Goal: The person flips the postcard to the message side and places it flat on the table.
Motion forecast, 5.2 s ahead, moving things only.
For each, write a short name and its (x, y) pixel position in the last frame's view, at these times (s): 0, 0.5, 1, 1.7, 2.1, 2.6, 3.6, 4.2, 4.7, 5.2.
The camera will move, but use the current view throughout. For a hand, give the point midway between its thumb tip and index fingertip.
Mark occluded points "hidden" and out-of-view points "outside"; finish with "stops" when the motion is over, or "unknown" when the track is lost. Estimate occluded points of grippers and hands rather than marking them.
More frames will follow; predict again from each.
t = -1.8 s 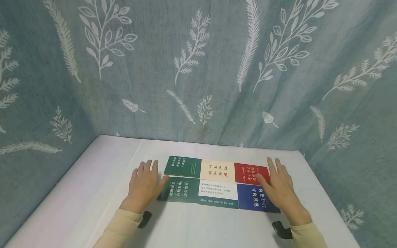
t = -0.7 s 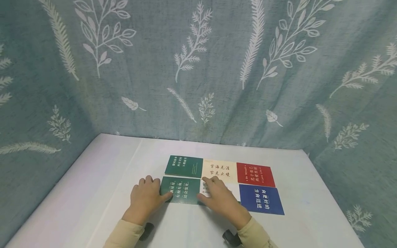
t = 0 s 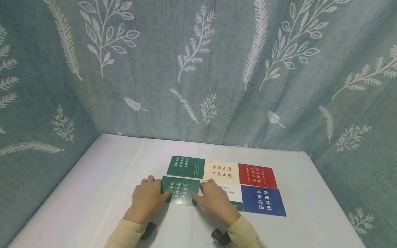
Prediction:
dark green postcard with white back: (181, 191) (180, 190) (184, 180) stops
left hand: (159, 189) (158, 184) (159, 175) (161, 175) (161, 175) (161, 178) (157, 178) (159, 175) stops
right hand: (191, 191) (193, 187) (200, 175) (201, 176) (201, 175) (200, 178) (202, 180) (200, 177) (199, 178) (197, 180)

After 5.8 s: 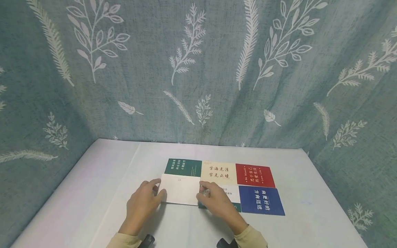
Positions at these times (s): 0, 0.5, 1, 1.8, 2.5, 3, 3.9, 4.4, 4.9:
left hand: (157, 185) (156, 188) (156, 189) (161, 183) (188, 191) (196, 193) (196, 194) (197, 193) (197, 187)
right hand: (193, 187) (191, 191) (191, 190) (210, 174) (237, 183) (235, 193) (231, 199) stops

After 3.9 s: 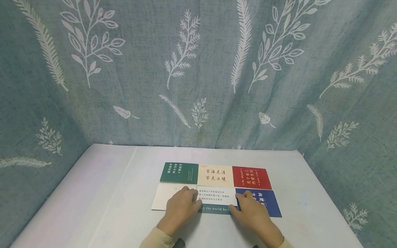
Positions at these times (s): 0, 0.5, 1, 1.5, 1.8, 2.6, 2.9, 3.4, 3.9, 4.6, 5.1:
white postcard with green stripe: (216, 200) (217, 200) (217, 198) (216, 198) (215, 196) (206, 189) (207, 185) (209, 188) (213, 191) (214, 193) (216, 193)
left hand: (193, 198) (194, 197) (194, 190) (194, 187) (192, 187) (183, 179) (182, 176) (184, 178) (187, 183) (188, 185) (189, 185)
right hand: (228, 202) (228, 202) (228, 201) (228, 201) (229, 199) (229, 187) (230, 182) (226, 186) (229, 188) (230, 190) (231, 191)

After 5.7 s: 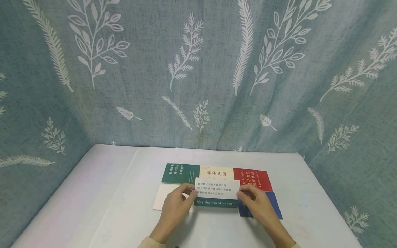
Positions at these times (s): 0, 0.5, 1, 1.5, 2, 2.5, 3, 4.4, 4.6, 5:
white postcard with green stripe: (217, 194) (217, 193) (217, 194) (216, 193) (217, 194) (218, 195) (218, 195) (218, 189) (218, 188) (219, 185)
left hand: (191, 189) (191, 188) (192, 188) (191, 190) (191, 191) (191, 189) (192, 190) (190, 182) (190, 181) (192, 179)
right hand: (232, 191) (231, 190) (231, 191) (232, 192) (232, 193) (232, 193) (233, 194) (233, 185) stops

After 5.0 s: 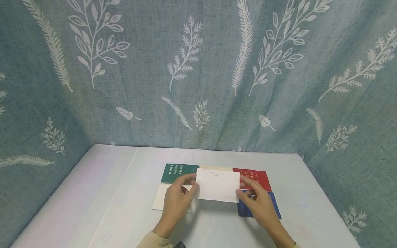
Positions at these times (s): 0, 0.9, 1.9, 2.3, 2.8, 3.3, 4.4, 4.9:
white postcard with green stripe: (218, 185) (218, 187) (217, 197) (217, 199) stops
left hand: (191, 179) (192, 181) (192, 194) (192, 195) (192, 195) (192, 195) (214, 201) (227, 203)
right hand: (232, 182) (232, 185) (232, 194) (230, 195) (230, 197) (230, 197) (259, 194) (272, 196)

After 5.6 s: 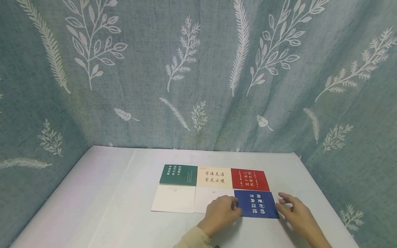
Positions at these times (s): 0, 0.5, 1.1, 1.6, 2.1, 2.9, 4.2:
blue postcard: (256, 204) (256, 204) (257, 204) (258, 204) (262, 201) (243, 193) (239, 196)
left hand: (233, 205) (233, 206) (233, 207) (232, 209) (227, 195) (210, 184) (213, 192)
right hand: (271, 197) (267, 200) (267, 198) (271, 195) (275, 193) (256, 185) (253, 190)

